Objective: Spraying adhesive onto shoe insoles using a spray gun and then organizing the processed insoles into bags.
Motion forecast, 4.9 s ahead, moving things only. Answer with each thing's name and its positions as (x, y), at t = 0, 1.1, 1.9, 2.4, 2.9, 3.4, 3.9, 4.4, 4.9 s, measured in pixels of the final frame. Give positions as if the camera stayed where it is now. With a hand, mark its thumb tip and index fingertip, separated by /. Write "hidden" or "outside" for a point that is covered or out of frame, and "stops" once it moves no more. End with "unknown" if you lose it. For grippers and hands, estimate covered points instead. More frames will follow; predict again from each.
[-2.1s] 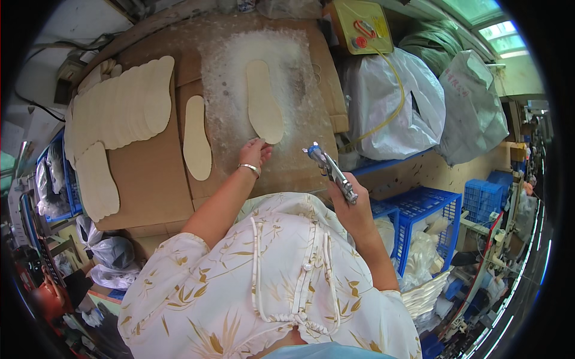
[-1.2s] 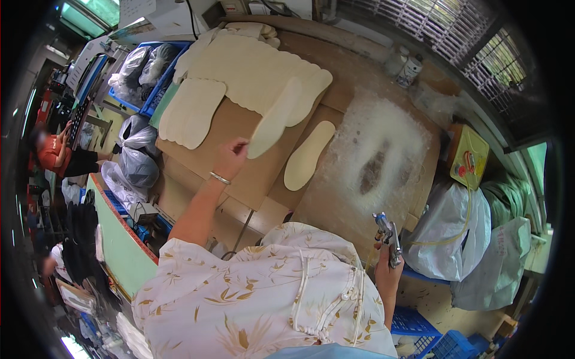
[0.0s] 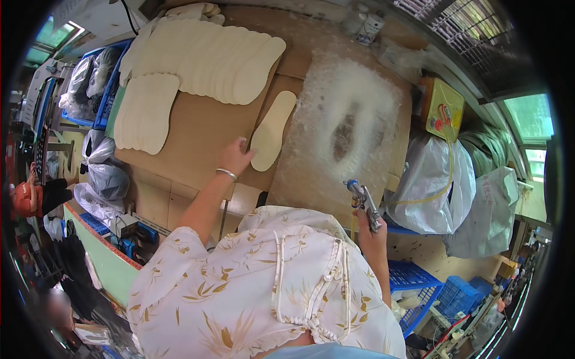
cream insole: (272, 131) (344, 128) (333, 133) stops
metal spray gun: (365, 203) (378, 227) (383, 207) (391, 195) (392, 194) (394, 194) (394, 195) (391, 198) (394, 194)
left hand: (255, 151)/(244, 143) (333, 144)/(330, 144) (319, 159)/(316, 159) (323, 163)/(322, 167) stops
right hand: (361, 215)/(360, 211) (374, 237)/(373, 232) (377, 219)/(377, 213) (382, 207)/(385, 204) (387, 205)/(387, 202) (387, 205)/(388, 204) (389, 206)/(388, 206) (385, 208)/(386, 208) (388, 203)/(388, 204)

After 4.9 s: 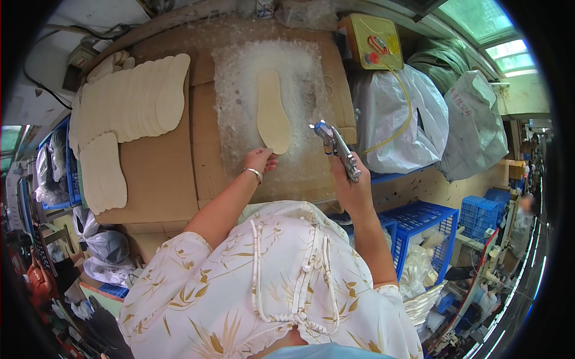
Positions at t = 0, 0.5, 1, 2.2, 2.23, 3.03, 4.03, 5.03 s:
metal spray gun: (337, 148) (334, 151) (337, 159) (333, 182) (336, 180) (332, 188) (335, 197) (339, 187)
right hand: (333, 160)/(336, 160) (331, 165)/(334, 163) (334, 173)/(337, 171) (328, 196)/(333, 191) (329, 196)/(334, 190) (327, 199)/(334, 194) (332, 207)/(336, 204) (334, 197)/(340, 193)

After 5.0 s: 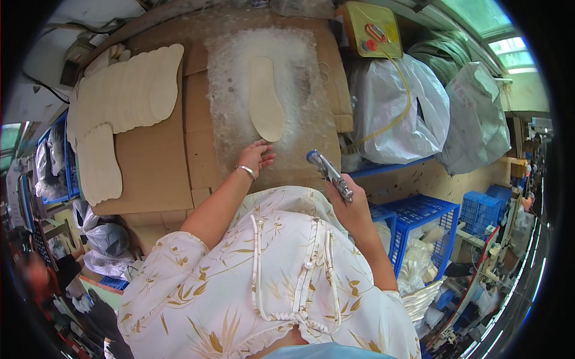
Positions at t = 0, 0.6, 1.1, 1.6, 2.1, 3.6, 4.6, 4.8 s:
cream insole: (264, 100) (264, 99) (182, 100) (119, 156) (120, 162) hidden hidden hidden
metal spray gun: (330, 173) (344, 165) (326, 152) (292, 144) (310, 139) (334, 98) stops
small whitish scrap of tape: hidden hidden hidden hidden hidden (355, 221) (372, 244) (376, 260)
left hand: (265, 147)/(266, 142) (263, 135)/(264, 134) (167, 147)/(168, 141) (120, 192)/(120, 190) (122, 192)/(123, 192) (357, 220)/(355, 219) (372, 242)/(362, 247) (377, 257)/(371, 267)
right hand: (327, 184)/(333, 181) (340, 181)/(341, 173) (330, 164)/(326, 166) (298, 155)/(299, 159) (314, 154)/(314, 156) (333, 251)/(330, 250) (337, 261)/(336, 262) (360, 273)/(365, 266)

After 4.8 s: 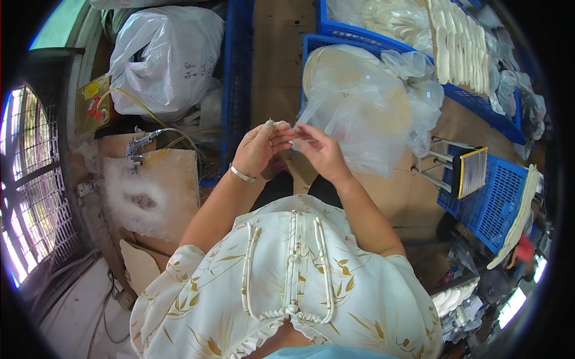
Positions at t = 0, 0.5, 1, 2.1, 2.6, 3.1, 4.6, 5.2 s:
small whitish scrap of tape: (269, 124) (276, 120) (249, 119) (253, 139) (257, 146) (260, 149) (246, 133) (229, 131)
left hand: (265, 121)/(282, 131) (272, 120)/(291, 126) (245, 120)/(272, 116) (251, 143)/(261, 129) (251, 144)/(259, 130) (236, 135)/(248, 124) (245, 144)/(238, 118) (224, 132)/(228, 127)
right hand: (301, 142)/(301, 127) (293, 122)/(290, 118) (269, 123)/(268, 114) (261, 146)/(259, 140) (266, 153)/(267, 148) (270, 153)/(271, 148) (259, 126)/(249, 130) (289, 121)/(278, 120)

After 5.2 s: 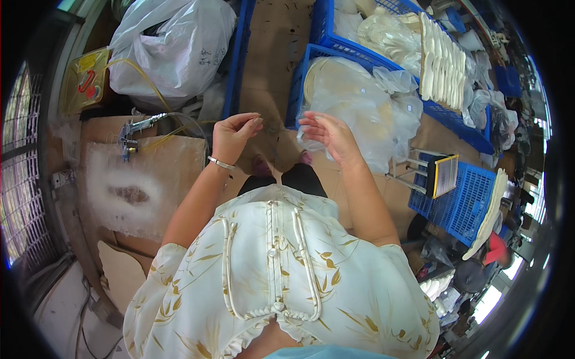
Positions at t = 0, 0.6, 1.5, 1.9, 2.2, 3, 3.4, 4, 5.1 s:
translucent plastic bag: (350, 110) (350, 110) (350, 110) (353, 123) (379, 125) (375, 126) (371, 126) (357, 127) (378, 124)
small whitish scrap of tape: (260, 120) (229, 140) (282, 87) hidden hidden hidden hidden hidden hidden
stack of cream insoles marked 5T: hidden hidden hidden hidden (375, 98) (351, 111) (348, 119) (351, 126) (370, 134)
left hand: (256, 120)/(258, 117) (226, 141)/(226, 137) (282, 93)/(272, 79) (344, 110)/(352, 89) (374, 73)/(373, 72) (398, 60)/(393, 72) (399, 69)/(390, 66) (393, 117)/(388, 111) (370, 119)/(360, 122)
right hand: (320, 118)/(306, 117) (303, 133)/(295, 134) (348, 177)/(342, 173) (329, 158)/(329, 155) (432, 146)/(436, 153) (365, 117)/(369, 119) (358, 122)/(363, 125) (358, 114)/(357, 120) unknown

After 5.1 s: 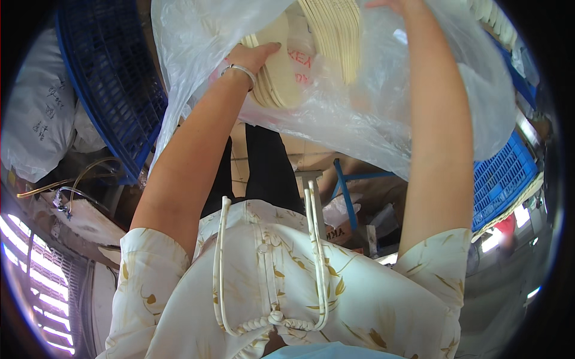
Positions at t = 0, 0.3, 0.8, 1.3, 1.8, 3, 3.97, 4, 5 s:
stack of cream insoles marked 5T: (272, 67) (243, 83) (247, 86) (181, 123) (107, 250) (140, 298) (131, 296) (131, 296) (126, 275)
stack of cream insoles marked 5T: (337, 34) hidden hidden hidden (184, 244) (115, 284) (122, 311) (122, 308) (114, 288)
left hand: (257, 45)/(246, 52) (249, 52)/(229, 60) (247, 65)/(236, 70) (182, 127)/(172, 107) (117, 285)/(110, 247) (148, 308)/(140, 294) (131, 288)/(126, 293) (130, 285)/(124, 290) (121, 274)/(121, 263)

